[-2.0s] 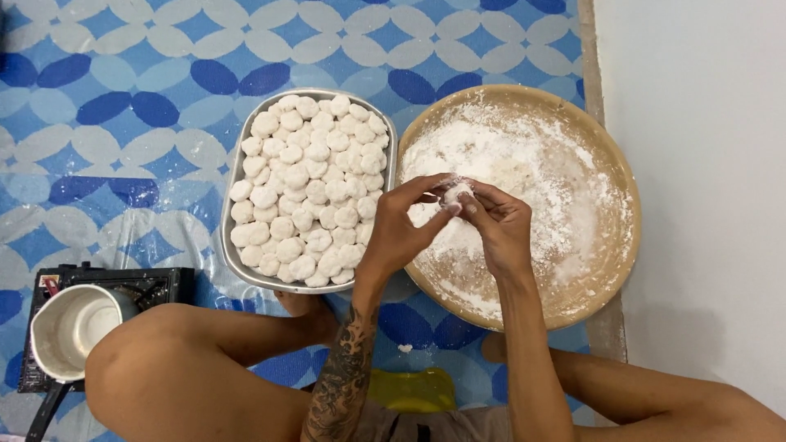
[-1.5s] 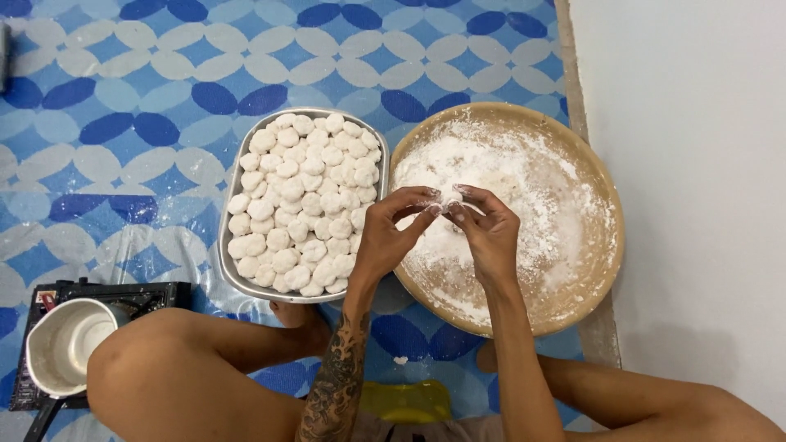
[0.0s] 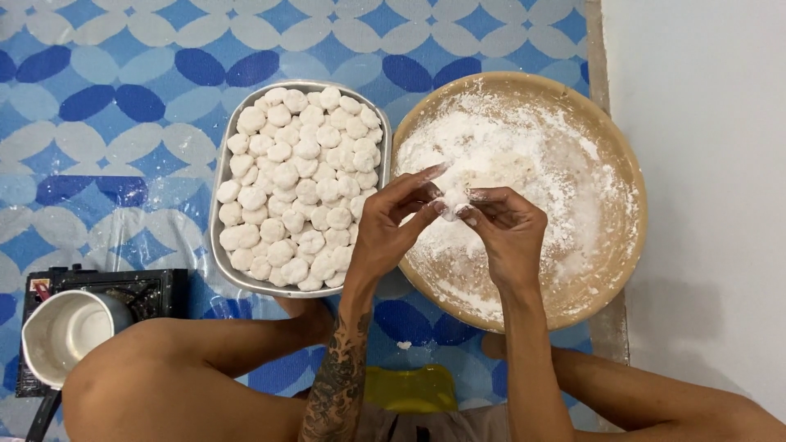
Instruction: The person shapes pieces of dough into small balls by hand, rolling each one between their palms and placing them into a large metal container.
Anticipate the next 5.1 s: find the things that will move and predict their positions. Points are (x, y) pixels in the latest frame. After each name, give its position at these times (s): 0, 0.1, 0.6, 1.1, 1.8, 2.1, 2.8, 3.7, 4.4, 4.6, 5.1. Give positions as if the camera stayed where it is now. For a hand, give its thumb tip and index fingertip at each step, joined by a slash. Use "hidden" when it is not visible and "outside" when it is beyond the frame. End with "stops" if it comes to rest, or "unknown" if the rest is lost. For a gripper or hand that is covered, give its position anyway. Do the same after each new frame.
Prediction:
small floured dough ball: (454, 201) (453, 199) (453, 198) (483, 202) (499, 241) (498, 240) (518, 251) (443, 197) (422, 200) (421, 197) hidden
left hand: (444, 202)/(443, 173) (443, 199)/(446, 181) (441, 204)/(437, 195) (467, 210)/(468, 188) (474, 243)/(481, 229) (482, 242)/(488, 225) (500, 257)/(508, 248) (398, 215)/(387, 194) (381, 217)/(375, 186) (385, 215)/(380, 185) (399, 228)/(394, 198)
right hand: (459, 210)/(471, 196) (457, 206)/(468, 195) (461, 212)/(473, 193) (490, 212)/(502, 189) (503, 252)/(522, 239) (497, 246)/(520, 232) (522, 256)/(530, 249) (436, 198)/(444, 188) (426, 210)/(426, 199) (424, 208)/(427, 193) (450, 181)/(450, 175)

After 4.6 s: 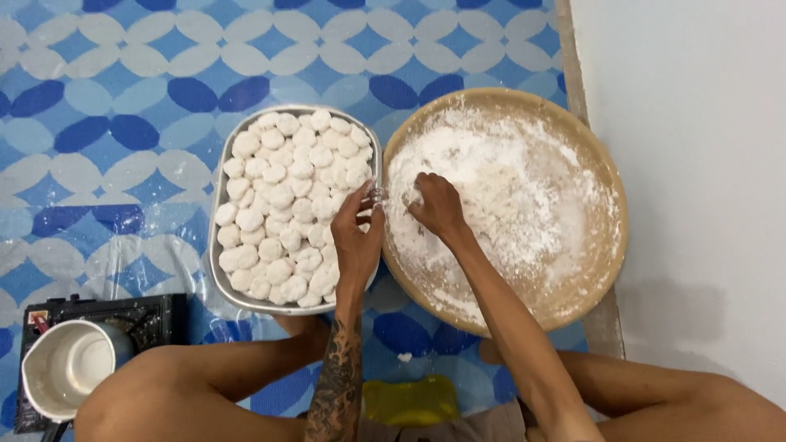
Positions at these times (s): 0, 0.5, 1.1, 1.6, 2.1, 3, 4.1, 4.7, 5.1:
small floured dough ball: (411, 194) hidden hidden (462, 212) (450, 220) (460, 215) (458, 203) (467, 198) (465, 198)
left hand: (377, 208)/(370, 179) (391, 220)/(385, 192) (419, 219)/(418, 197) (454, 223)/(453, 206) (445, 220)/(444, 209) (450, 222)/(448, 212) (449, 211)/(437, 184) (454, 205)/(453, 191) (456, 206)/(451, 190)
right hand: (414, 205)/(417, 190) (438, 179)/(438, 174) (430, 201)/(448, 185) (466, 221)/(471, 208) (458, 223)/(460, 212) (471, 220)/(472, 211) (466, 218)/(475, 198) (469, 214)/(491, 193) (467, 211)/(481, 196)

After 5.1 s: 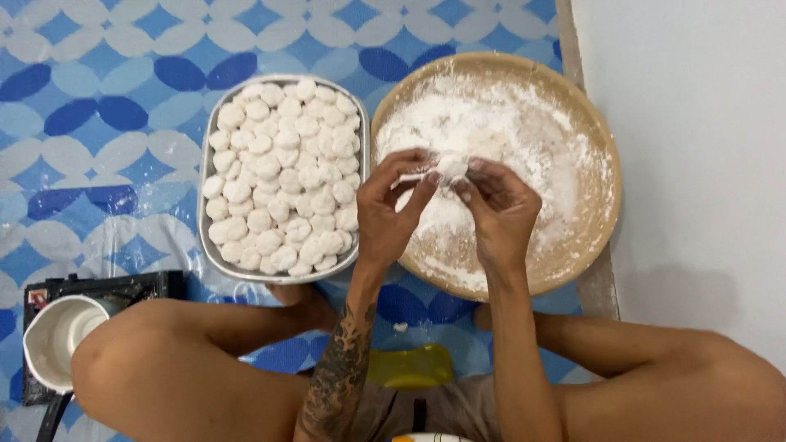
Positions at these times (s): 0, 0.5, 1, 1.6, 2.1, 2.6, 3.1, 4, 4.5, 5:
small floured dough ball: (451, 168) (456, 184) (462, 171) (461, 167) (459, 171) (456, 173) (462, 174) (459, 172) (456, 169) (459, 178)
left hand: (440, 175)/(435, 159) (447, 187)/(445, 171) (453, 183)/(447, 167) (448, 178)/(444, 167) (445, 182)/(440, 167) (449, 180)/(443, 155) (448, 180)/(444, 156) (447, 179)/(445, 162) (446, 176)/(443, 161) (443, 186)/(439, 171)
right hand: (454, 182)/(469, 166) (467, 183)/(479, 173) (469, 183)/(487, 168) (463, 181)/(479, 166) (466, 183)/(479, 166) (460, 188)/(476, 170) (471, 185)/(489, 164) (469, 183)/(480, 166) (459, 182)/(472, 160) (460, 192)/(477, 172)

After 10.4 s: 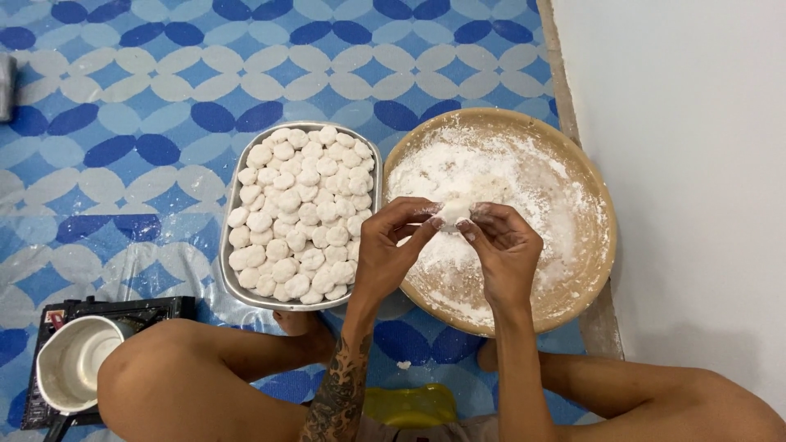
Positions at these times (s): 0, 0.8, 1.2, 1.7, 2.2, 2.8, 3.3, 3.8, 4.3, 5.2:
left hand: (440, 223)/(437, 205) (443, 220)/(440, 205) (439, 217)/(436, 197) (435, 216)/(426, 189) (440, 225)/(441, 206) (440, 216)/(438, 203) (453, 229)/(443, 191) (444, 216)/(440, 205) (444, 220)/(441, 201) (442, 214)/(431, 185)

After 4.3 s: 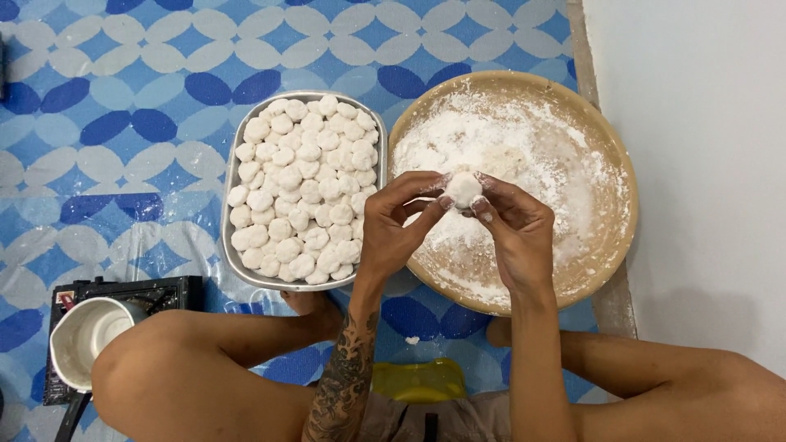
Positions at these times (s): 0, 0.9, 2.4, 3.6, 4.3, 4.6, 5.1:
small floured dough ball: (463, 189) (454, 183) (428, 164) (413, 166) (433, 201) (443, 189) (436, 184)
left hand: (450, 201)/(446, 180) (447, 195)/(435, 162) (387, 179)/(387, 167) (402, 187)/(401, 177) (420, 200)/(422, 191) (436, 189)/(437, 177) (432, 189)/(422, 171)
right hand: (474, 204)/(481, 183) (480, 193)/(475, 175) (426, 174)/(429, 159) (410, 173)/(410, 160) (437, 203)/(444, 191) (449, 193)/(455, 185) (442, 191)/(447, 180)

